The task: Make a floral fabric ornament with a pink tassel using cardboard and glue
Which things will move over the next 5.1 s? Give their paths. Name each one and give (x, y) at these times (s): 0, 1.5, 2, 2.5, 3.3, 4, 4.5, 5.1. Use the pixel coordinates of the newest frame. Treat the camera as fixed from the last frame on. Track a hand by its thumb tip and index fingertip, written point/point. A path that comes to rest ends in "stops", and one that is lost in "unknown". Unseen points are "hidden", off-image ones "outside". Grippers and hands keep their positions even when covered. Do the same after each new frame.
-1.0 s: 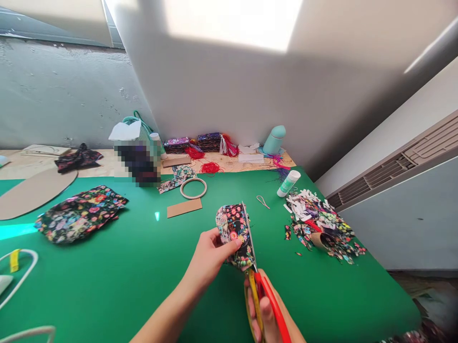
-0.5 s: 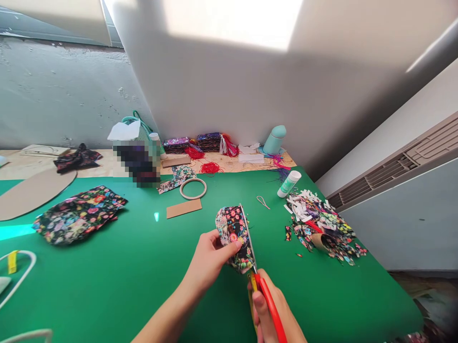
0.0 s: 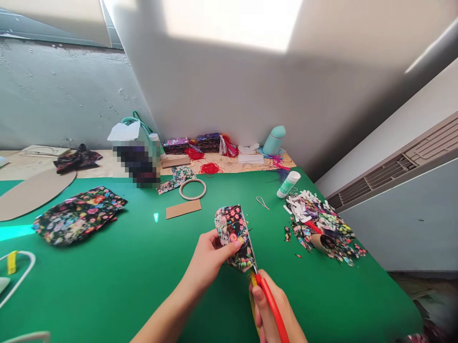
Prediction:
red and yellow handled scissors: (255, 272) (267, 264) (273, 266) (280, 268) (295, 228) (306, 242) (255, 266) (254, 268)
floral fabric-covered cardboard rectangle: (235, 235) (225, 227) (227, 221) (226, 222) (232, 231) stops
floral fabric offcut strip: hidden hidden hidden (231, 234) (253, 239) (277, 246) (296, 250) (296, 250)
left hand: (246, 242)/(240, 240) (235, 229)/(230, 224) (243, 241)/(241, 228) (234, 232)/(233, 228) (241, 242)/(242, 237) (238, 236)/(226, 235) (239, 233)/(227, 216) (240, 234)/(219, 207)
right hand: (248, 283)/(249, 298) (320, 303)/(254, 298) unknown

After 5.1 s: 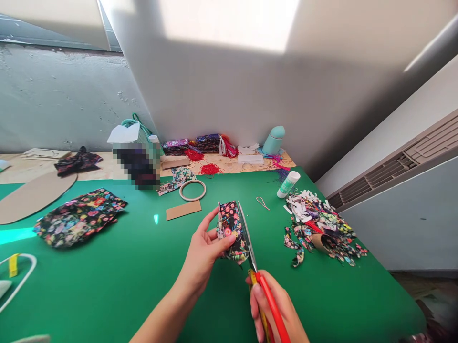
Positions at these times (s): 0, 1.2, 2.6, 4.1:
left hand: (240, 235)/(219, 208) (244, 240)/(223, 210) (246, 242)/(226, 212) (240, 236)/(232, 217)
right hand: (251, 279)/(247, 294) (250, 279)/(251, 300) (255, 281)/(253, 298) (261, 302)/(248, 298)

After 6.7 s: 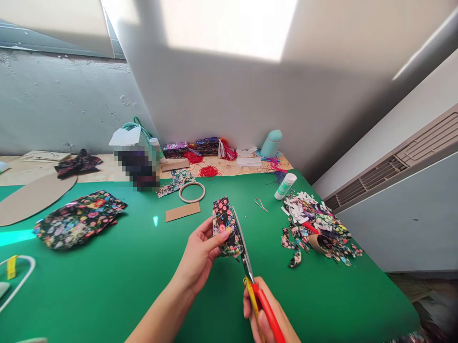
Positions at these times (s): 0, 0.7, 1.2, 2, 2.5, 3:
floral fabric-covered cardboard rectangle: (226, 227) (226, 229) (225, 228) (223, 226) (217, 223) (217, 223)
left hand: (233, 231)/(228, 216) (232, 231)/(225, 216) (232, 231)/(224, 215) (230, 228)/(223, 215) (225, 224)/(217, 214) (225, 225)/(215, 213)
right hand: (258, 309)/(244, 300) (254, 296)/(244, 308) (248, 298)/(248, 310) unknown

